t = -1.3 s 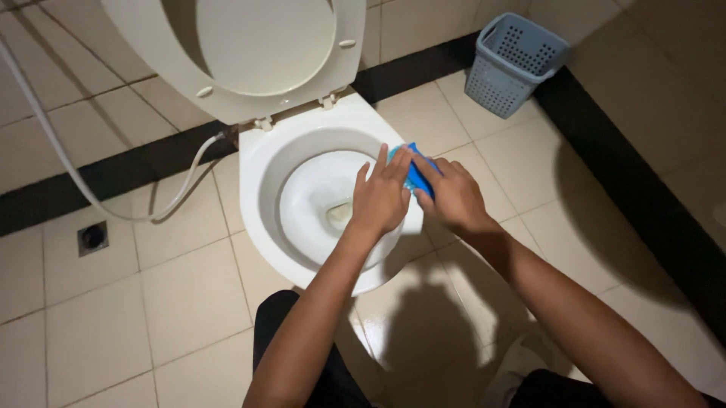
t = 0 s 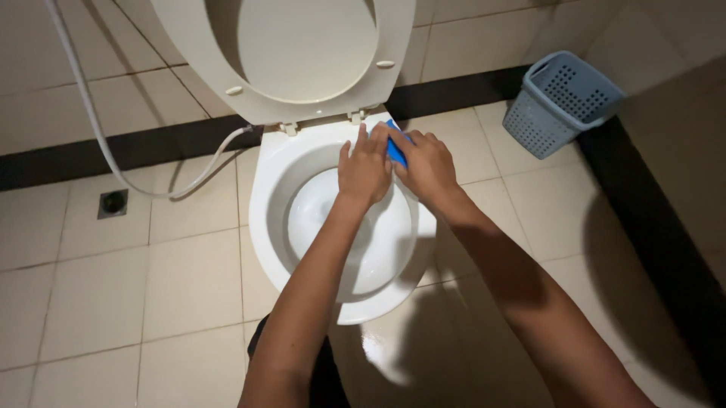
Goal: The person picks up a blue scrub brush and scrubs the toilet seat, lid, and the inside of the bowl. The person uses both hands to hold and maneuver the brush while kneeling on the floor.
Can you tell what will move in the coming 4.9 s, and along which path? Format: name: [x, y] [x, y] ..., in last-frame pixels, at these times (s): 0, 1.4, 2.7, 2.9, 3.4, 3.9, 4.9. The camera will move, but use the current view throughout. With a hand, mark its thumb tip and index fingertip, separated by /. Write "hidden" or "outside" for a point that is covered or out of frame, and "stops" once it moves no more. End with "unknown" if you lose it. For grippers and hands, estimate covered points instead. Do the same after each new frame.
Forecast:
blue scrub brush: [394, 146] [406, 239] [311, 303] [284, 297] [356, 296] [304, 309] [293, 303]
left hand: [388, 161]/[383, 127] [409, 255]/[389, 227] [316, 309]/[287, 295] [287, 307]/[258, 292] [358, 302]/[331, 286] [310, 316]/[279, 304] [295, 312]/[266, 299]
right hand: [396, 162]/[390, 129] [419, 252]/[398, 221] [328, 315]/[297, 302] [297, 310]/[267, 299] [375, 306]/[344, 287] [323, 318]/[290, 307] [305, 316]/[275, 306]

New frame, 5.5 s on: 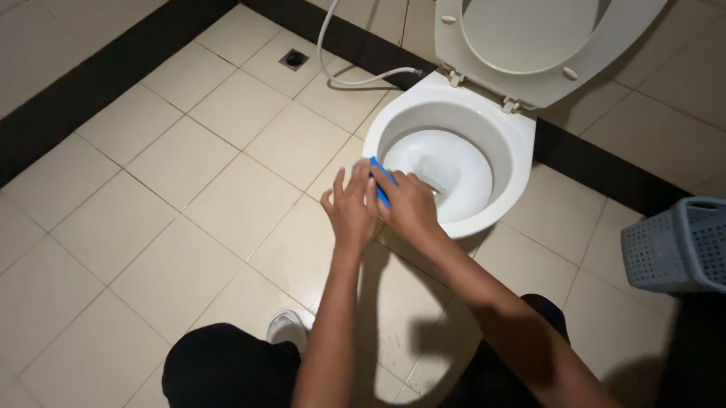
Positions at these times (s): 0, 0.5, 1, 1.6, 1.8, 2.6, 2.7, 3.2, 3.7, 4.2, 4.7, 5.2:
blue scrub brush: [381, 182] [372, 165] [394, 200] [394, 196] [406, 209] [396, 199] [401, 206] [380, 180] [432, 215] [384, 195] [450, 214] [428, 212]
left hand: [372, 182]/[367, 162] [363, 164]/[359, 146] [386, 204]/[382, 181] [387, 193]/[383, 173] [399, 210]/[394, 189] [391, 198]/[385, 169] [395, 200]/[390, 170] [373, 169]/[371, 152] [423, 208]/[422, 188] [373, 187]/[370, 167] [437, 204]/[434, 187] [416, 205]/[412, 185]
right hand: [378, 198]/[374, 166] [370, 182]/[364, 150] [398, 218]/[392, 187] [396, 212]/[391, 178] [409, 228]/[403, 193] [397, 217]/[393, 184] [400, 221]/[396, 187] [379, 195]/[377, 159] [439, 231]/[432, 195] [389, 211]/[379, 177] [455, 229]/[443, 197] [436, 226]/[422, 194]

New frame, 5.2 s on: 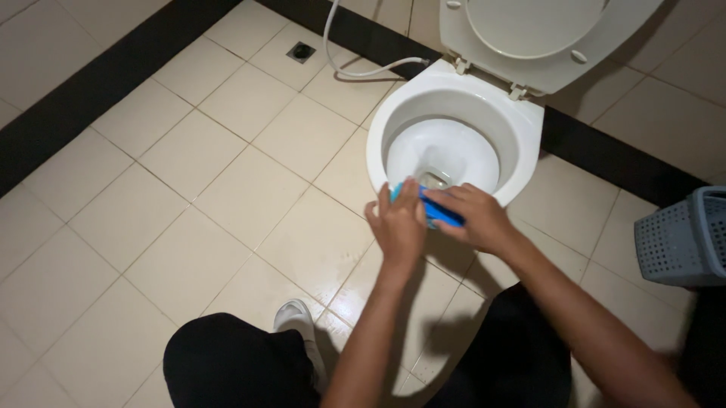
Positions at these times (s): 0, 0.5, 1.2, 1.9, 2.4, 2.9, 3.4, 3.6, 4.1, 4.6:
blue scrub brush: [431, 209] [383, 179] [391, 112] [399, 100] [383, 114] [392, 108] [409, 96] [418, 87] [412, 95] [413, 109]
left hand: [418, 202]/[415, 181] [369, 172]/[367, 154] [381, 105]/[383, 88] [393, 92]/[399, 79] [379, 109]/[385, 95] [388, 104]/[396, 88] [405, 88]/[412, 73] [413, 80]/[421, 64] [402, 89]/[411, 72] [404, 97]/[412, 84]
right hand: [438, 224]/[425, 191] [385, 196]/[374, 162] [390, 128]/[387, 93] [395, 112]/[398, 81] [378, 128]/[381, 96] [385, 121]/[392, 86] [402, 105]/[409, 73] [412, 99]/[418, 65] [409, 109]/[411, 75] [410, 119]/[412, 87]

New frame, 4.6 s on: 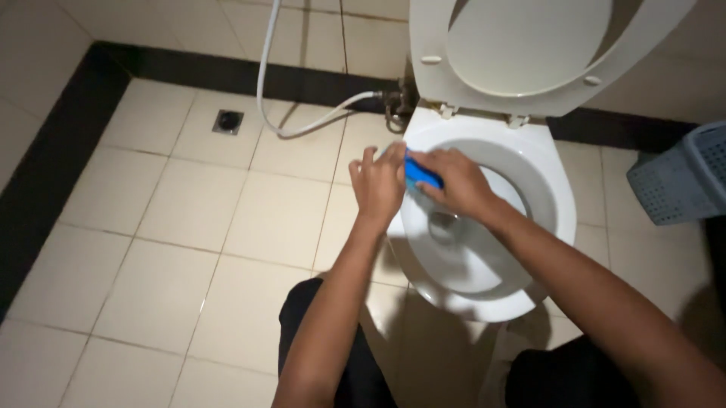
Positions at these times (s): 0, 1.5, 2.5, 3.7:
blue scrub brush: [420, 173] [411, 222] [402, 209] [455, 170]
left hand: [402, 163]/[404, 145] [390, 226]/[392, 200] [380, 210]/[386, 183] [441, 168]/[452, 151]
right hand: [421, 187]/[411, 153] [419, 244]/[400, 211] [411, 228]/[395, 195] [462, 188]/[453, 158]

